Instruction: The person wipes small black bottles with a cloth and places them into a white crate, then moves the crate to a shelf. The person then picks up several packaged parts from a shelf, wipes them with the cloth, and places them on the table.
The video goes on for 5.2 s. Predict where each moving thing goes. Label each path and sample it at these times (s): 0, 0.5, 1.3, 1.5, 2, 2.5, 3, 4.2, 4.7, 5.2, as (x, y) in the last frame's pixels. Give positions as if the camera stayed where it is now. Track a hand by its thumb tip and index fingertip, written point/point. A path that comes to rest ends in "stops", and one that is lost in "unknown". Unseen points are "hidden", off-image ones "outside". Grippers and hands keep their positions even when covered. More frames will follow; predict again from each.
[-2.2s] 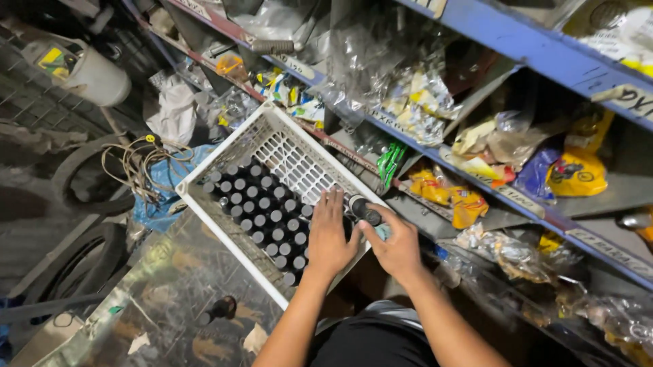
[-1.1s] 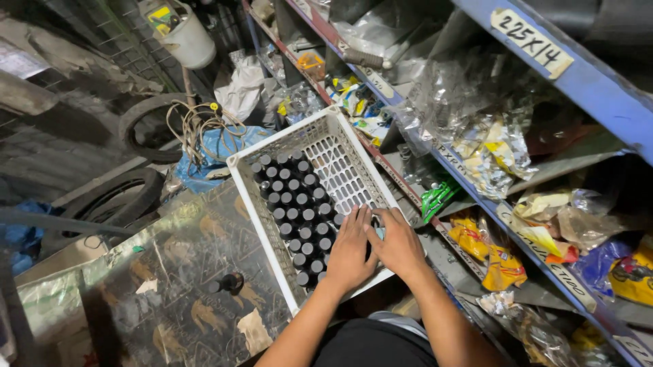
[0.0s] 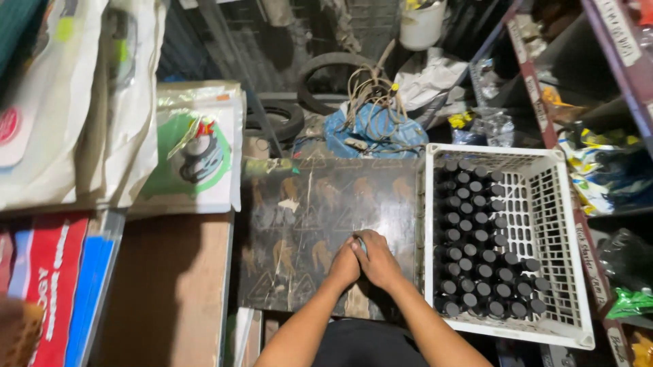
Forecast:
light blue cloth: (360, 245) (406, 229) (426, 248) (426, 253) (396, 245) (415, 232) (428, 228) (430, 248) (432, 213) (420, 242)
small black bottle: (380, 245) (388, 242) (432, 269) (433, 269) (403, 266) (418, 248) (444, 228) (443, 238) (422, 207) (414, 249)
left hand: (362, 253)/(363, 235) (400, 248)/(389, 249) (423, 251)/(419, 260) (427, 257)/(412, 264) (401, 245)/(410, 245) (404, 244)/(397, 265) (419, 240)/(412, 209) (420, 254)/(406, 260) (431, 232)/(417, 225) (398, 214)/(413, 225)
right hand: (352, 245)/(354, 235) (399, 222)/(405, 234) (440, 244)/(409, 241) (442, 237)/(418, 254) (409, 239)/(384, 234) (436, 217)/(420, 216) (441, 231)/(432, 230) (434, 211)/(442, 233) (432, 234)/(427, 209) (411, 261)/(427, 234)

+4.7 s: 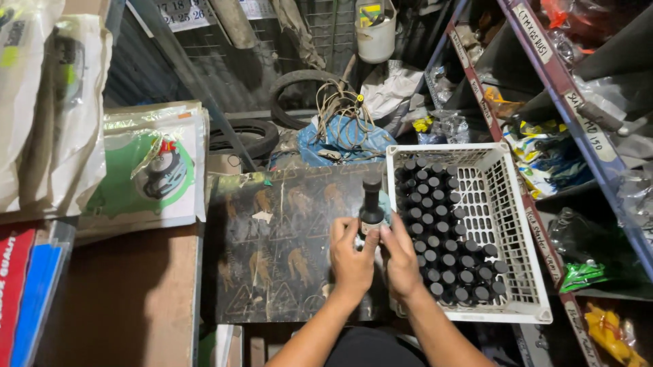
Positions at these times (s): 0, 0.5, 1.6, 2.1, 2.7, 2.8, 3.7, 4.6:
light blue cloth: (383, 212) (379, 242) (421, 265) (396, 276) hidden hidden (460, 282) (551, 302)
small black bottle: (371, 207) (370, 248) (424, 271) (395, 277) (358, 279) (352, 286) (450, 276) (542, 282)
left hand: (380, 229)/(370, 225) (351, 215)/(365, 225) (420, 238)/(425, 271) (390, 245)/(393, 262) (351, 235)/(352, 255) (364, 261)/(345, 275) (462, 252)/(451, 278) (551, 288)/(555, 269)
right hand: (383, 231)/(379, 209) (373, 261)/(384, 233) (426, 275)/(412, 257) (391, 289)/(387, 278) (347, 291)/(353, 283) (335, 308)/(342, 293) (442, 279)/(436, 269) (544, 303)/(545, 276)

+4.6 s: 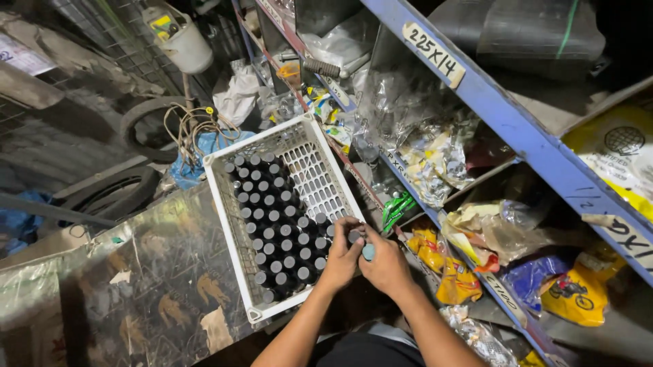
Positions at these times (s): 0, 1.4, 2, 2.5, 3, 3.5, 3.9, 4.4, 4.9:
white plastic crate: (286, 214) (289, 213) (273, 218) (239, 224) (213, 235) (188, 253) (180, 265) (161, 271) (162, 263)
light blue cloth: (368, 251) (368, 233) (354, 246) (307, 274) (260, 299) (212, 333) (192, 343) (200, 330) (243, 245)
left hand: (362, 240)/(358, 222) (349, 255)/(344, 229) (322, 273)/(322, 244) (273, 294)/(276, 267) (225, 316)/(229, 294) (188, 340)/(190, 321) (166, 365)/(159, 339) (179, 343)/(176, 318) (223, 269)/(209, 254)
right hand: (361, 255)/(360, 229) (365, 243)/(366, 220) (345, 257)/(357, 239) (290, 284)/(309, 268) (237, 304)/(255, 297) (193, 336)/(205, 319) (178, 350)/(185, 333) (180, 339)/(190, 332) (230, 247)/(234, 245)

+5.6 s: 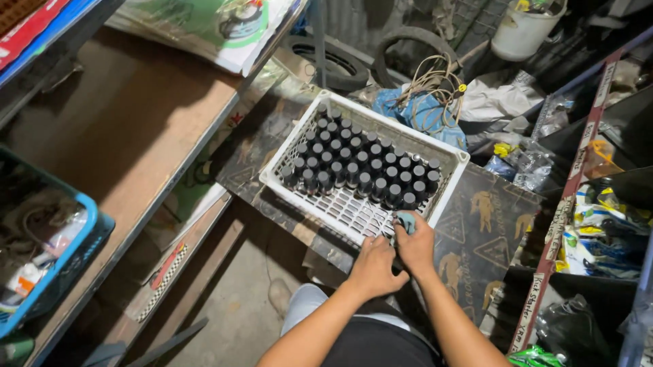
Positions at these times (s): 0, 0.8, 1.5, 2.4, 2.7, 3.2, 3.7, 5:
white plastic crate: (364, 175) (341, 183) (332, 185) (329, 167) (329, 168) (307, 181) (283, 194) (188, 160)
light blue cloth: (405, 221) (338, 250) (410, 195) (416, 181) (424, 186) (420, 197) (414, 212) (305, 136)
left hand: (405, 273)/(394, 261) (326, 271)/(325, 261) (289, 231)/(277, 228) (283, 219)/(278, 217) (277, 222)/(271, 221) (245, 247)/(237, 245) (213, 275)/(203, 273) (131, 249)/(124, 253)
right hand: (396, 226)/(397, 214) (329, 260)/(323, 245) (400, 203)/(413, 188) (403, 191)/(408, 186) (412, 193)/(419, 186) (405, 205)/(415, 199) (397, 219)/(404, 208) (295, 147)/(298, 140)

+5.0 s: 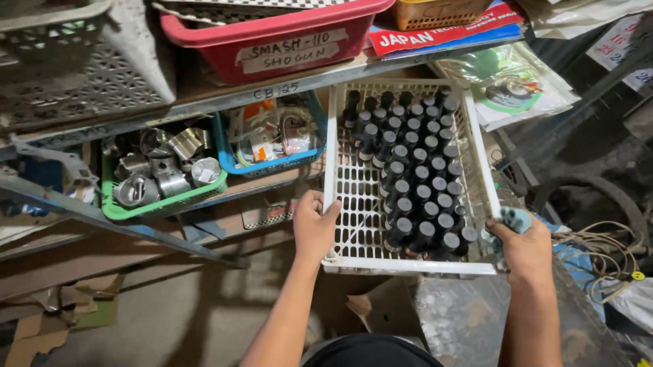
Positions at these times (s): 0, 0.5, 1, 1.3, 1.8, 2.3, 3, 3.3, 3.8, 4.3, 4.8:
white plastic crate: (406, 175) (403, 151) (399, 141) (402, 147) (391, 132) (396, 127) (384, 122) (380, 125) (376, 129) (376, 129) hidden
light blue cloth: (510, 223) (505, 178) (505, 176) (489, 220) (422, 196) (412, 187) (374, 168) (379, 172) (423, 231) (495, 342) outside
left hand: (336, 206)/(330, 205) (400, 218)/(390, 195) (407, 216)/(395, 206) (408, 216)/(396, 210) (394, 189)/(387, 180) (354, 173)/(348, 160) (354, 163)/(351, 144) (355, 171)/(357, 154) (412, 219)/(414, 199) (501, 324)/(512, 320) outside
right hand: (493, 225)/(500, 222) (495, 171)/(496, 169) (505, 162)/(502, 162) (476, 196)/(480, 206) (416, 179)/(415, 188) (409, 173)/(425, 158) (371, 162)/(410, 128) (376, 163)/(388, 126) (417, 217)/(417, 198) (506, 318)/(507, 309) outside

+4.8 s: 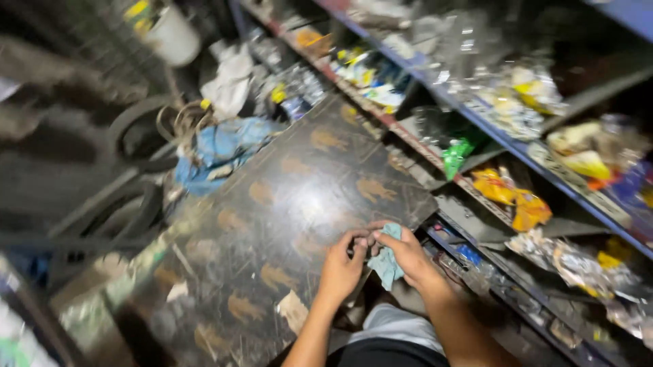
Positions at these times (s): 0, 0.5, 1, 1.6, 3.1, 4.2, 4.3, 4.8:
light blue cloth: (387, 257) (439, 237) (551, 220) (605, 201) (566, 259) (300, 289) (302, 290) (345, 252)
long part in clear plastic packaging with red label: (584, 155) (584, 155) (584, 155) (586, 149) (540, 193) (270, 273) (270, 274) (319, 221)
left hand: (363, 243)/(369, 234) (423, 219)/(428, 213) (589, 164)/(569, 123) (562, 173)/(541, 176) (515, 244)/(519, 223) (272, 288)/(269, 283) (271, 282)/(261, 274) (323, 235)/(316, 219)
right hand: (375, 233)/(370, 226) (434, 215)/(427, 205) (587, 191)/(591, 176) (586, 160)/outside (581, 224)/(566, 221) (279, 270)/(280, 265) (279, 270)/(280, 266) (325, 223)/(331, 199)

